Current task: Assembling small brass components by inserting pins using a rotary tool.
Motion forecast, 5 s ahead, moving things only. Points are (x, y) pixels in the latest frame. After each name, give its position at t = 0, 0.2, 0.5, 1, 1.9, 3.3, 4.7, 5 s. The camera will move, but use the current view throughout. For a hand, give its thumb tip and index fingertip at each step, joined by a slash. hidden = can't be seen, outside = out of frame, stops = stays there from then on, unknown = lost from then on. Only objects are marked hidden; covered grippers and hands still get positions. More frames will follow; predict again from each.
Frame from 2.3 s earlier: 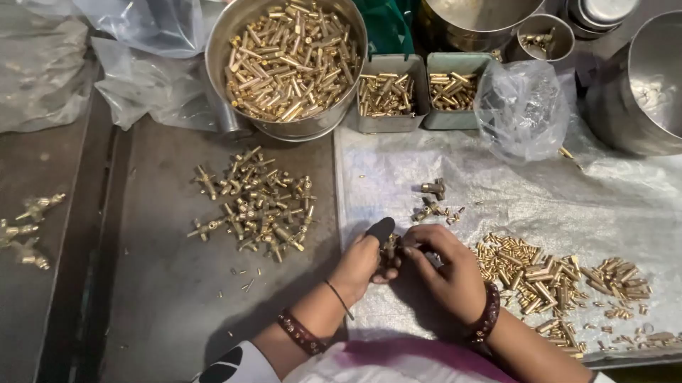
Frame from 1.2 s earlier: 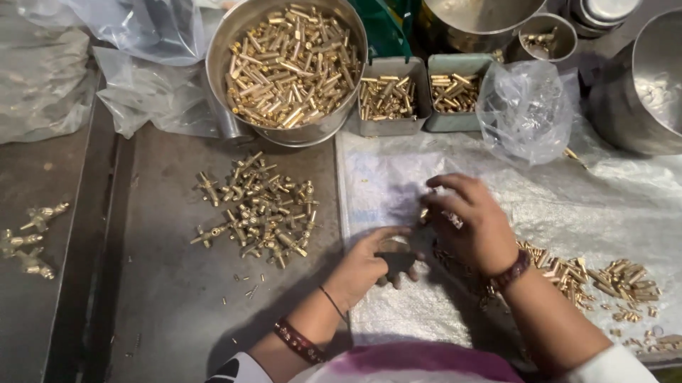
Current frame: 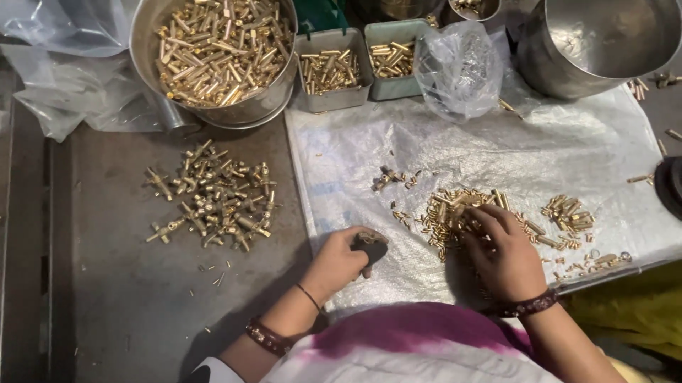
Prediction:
brass valve fitting: (370, 243) (363, 242) (365, 242) (368, 243) (365, 244) (352, 257) (351, 249) (347, 246)
left hand: (371, 257)/(386, 241) (374, 248)/(381, 242) (375, 249)/(383, 240) (375, 253)/(390, 244) (374, 252)/(386, 244) (358, 236)/(371, 245) (349, 226)/(364, 234) (342, 219)/(357, 231)
right hand: (472, 235)/(480, 207) (596, 212)/(602, 208) (603, 214)/(611, 215) (521, 186)/(525, 174) (400, 192)/(400, 177) (418, 186)/(413, 176) (368, 238)/(369, 225) (362, 243)/(364, 227)

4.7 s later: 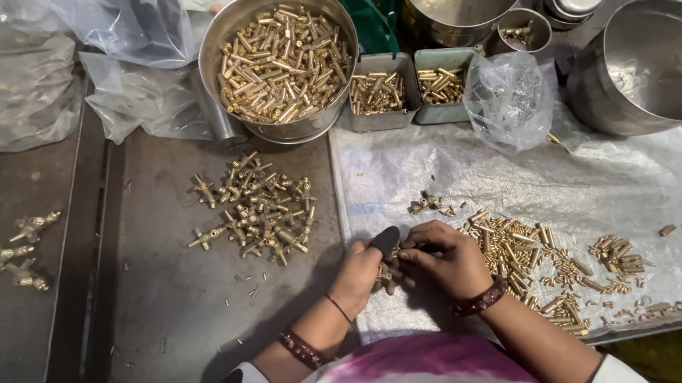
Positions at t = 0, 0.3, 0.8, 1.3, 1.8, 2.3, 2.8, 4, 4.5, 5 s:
brass valve fitting: (388, 266) (384, 263) (385, 275) (382, 275) (383, 279) (386, 282) (388, 281) (390, 282) (395, 284) (394, 288)
brass valve fitting: (426, 203) (426, 203) (426, 203) (422, 212) (388, 240) (397, 242) (396, 247) (397, 254) (401, 255) (405, 258)
left hand: (387, 243)/(401, 253) (380, 236)/(394, 249) (386, 253)/(396, 260) (391, 244)/(405, 253) (390, 249)/(401, 241) (394, 259)/(406, 242) (400, 258)/(412, 242) (410, 259)/(418, 256) (401, 272)/(419, 259) (402, 275)/(414, 265)
right hand: (407, 257)/(408, 244) (402, 261)/(405, 246) (403, 267)/(406, 252) (418, 221)/(419, 207) (467, 303)/(457, 290) (506, 342)/(492, 335) (659, 258)/(660, 251) (483, 222)/(479, 207) (465, 221)/(464, 213) (422, 249)/(414, 242)

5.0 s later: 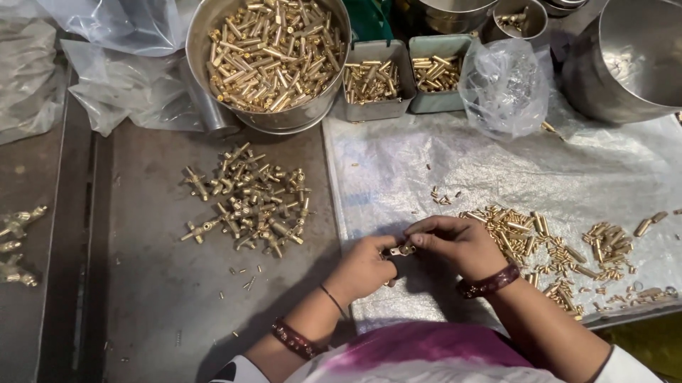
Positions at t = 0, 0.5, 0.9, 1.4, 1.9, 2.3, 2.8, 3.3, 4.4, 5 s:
brass valve fitting: (390, 280) (378, 277) (376, 276) (369, 272) (371, 277) (372, 274) (371, 277) (369, 274) (366, 275) (370, 282)
brass valve fitting: (402, 250) (391, 257) (388, 260) (376, 248) (379, 258) (379, 252) (378, 257) (378, 253) (376, 249) (380, 258)
left hand: (399, 267)/(410, 257) (395, 249)/(408, 255) (396, 240)/(407, 252) (371, 231)/(388, 231) (384, 230)/(396, 236) (376, 233)/(392, 235) (375, 236)/(387, 238) (380, 227)/(393, 242) (375, 224)/(396, 227) (386, 229)/(411, 224)
right hand: (419, 241)/(410, 233) (446, 201)/(441, 190) (439, 190)/(440, 182) (394, 246)/(396, 231) (399, 255)/(394, 244) (389, 256)/(391, 243) (396, 256)/(391, 241) (400, 254)/(394, 242) (399, 236)/(397, 214) (394, 240)/(389, 219)

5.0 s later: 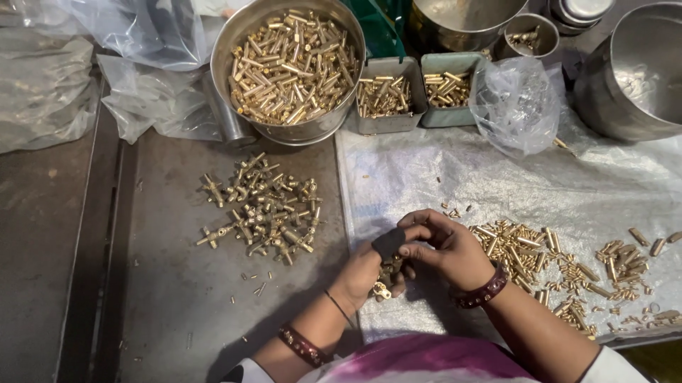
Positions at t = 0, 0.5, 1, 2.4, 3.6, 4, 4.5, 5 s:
left hand: (399, 237)/(424, 233) (421, 265)/(415, 276) (395, 228)/(406, 256) (362, 232)/(349, 200) (343, 235)/(324, 192) (338, 233)/(322, 193) (331, 235)/(317, 196) (334, 234)/(334, 205)
right hand: (406, 249)/(402, 227) (458, 206)/(456, 193) (448, 210)/(451, 198) (511, 235)/(514, 221) (583, 208)/(607, 195) (514, 226)/(526, 204) (624, 205)/(620, 190) (581, 216)/(573, 205)

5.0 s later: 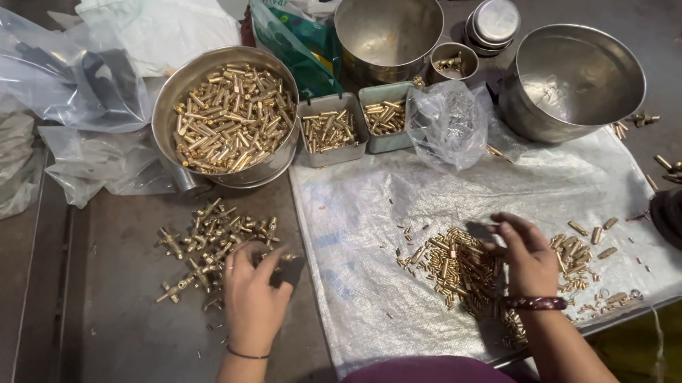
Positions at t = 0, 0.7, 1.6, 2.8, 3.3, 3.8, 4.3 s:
brass valve fitting: (273, 259) (374, 299) (387, 298) (376, 285) (362, 286) (357, 290) (362, 292)
left hand: (285, 276)/(282, 247) (368, 285)/(376, 287) (383, 300)/(384, 286) (379, 291)/(379, 275) (360, 280)/(375, 272) (361, 278)/(377, 277) (368, 277)/(380, 280)
right hand: (510, 224)/(503, 215) (392, 304)/(388, 288) (392, 312)/(379, 301) (389, 311)/(377, 303) (392, 308)/(379, 301) (499, 261)/(497, 244) (486, 259)/(496, 247)

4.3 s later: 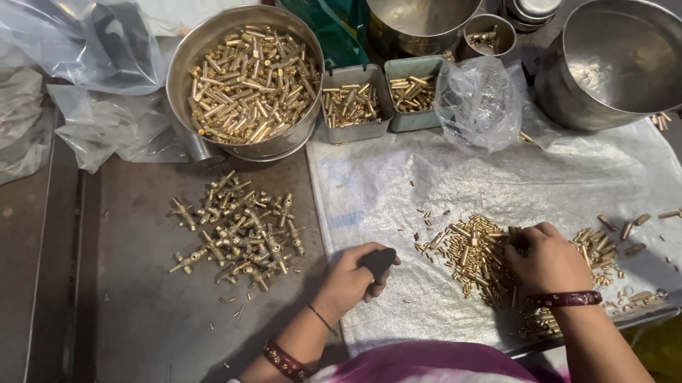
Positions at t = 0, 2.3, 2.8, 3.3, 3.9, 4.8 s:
brass valve fitting: (378, 274) (371, 260) (373, 262) (441, 258) (388, 375) (333, 315)
dark grey rotary tool: hidden hidden hidden outside (510, 330) (468, 318)
left hand: (386, 260)/(397, 264) (381, 268)/(392, 259) (387, 272)/(396, 263) (460, 277)/(465, 255) outside/(395, 362) (376, 322)/(375, 293)

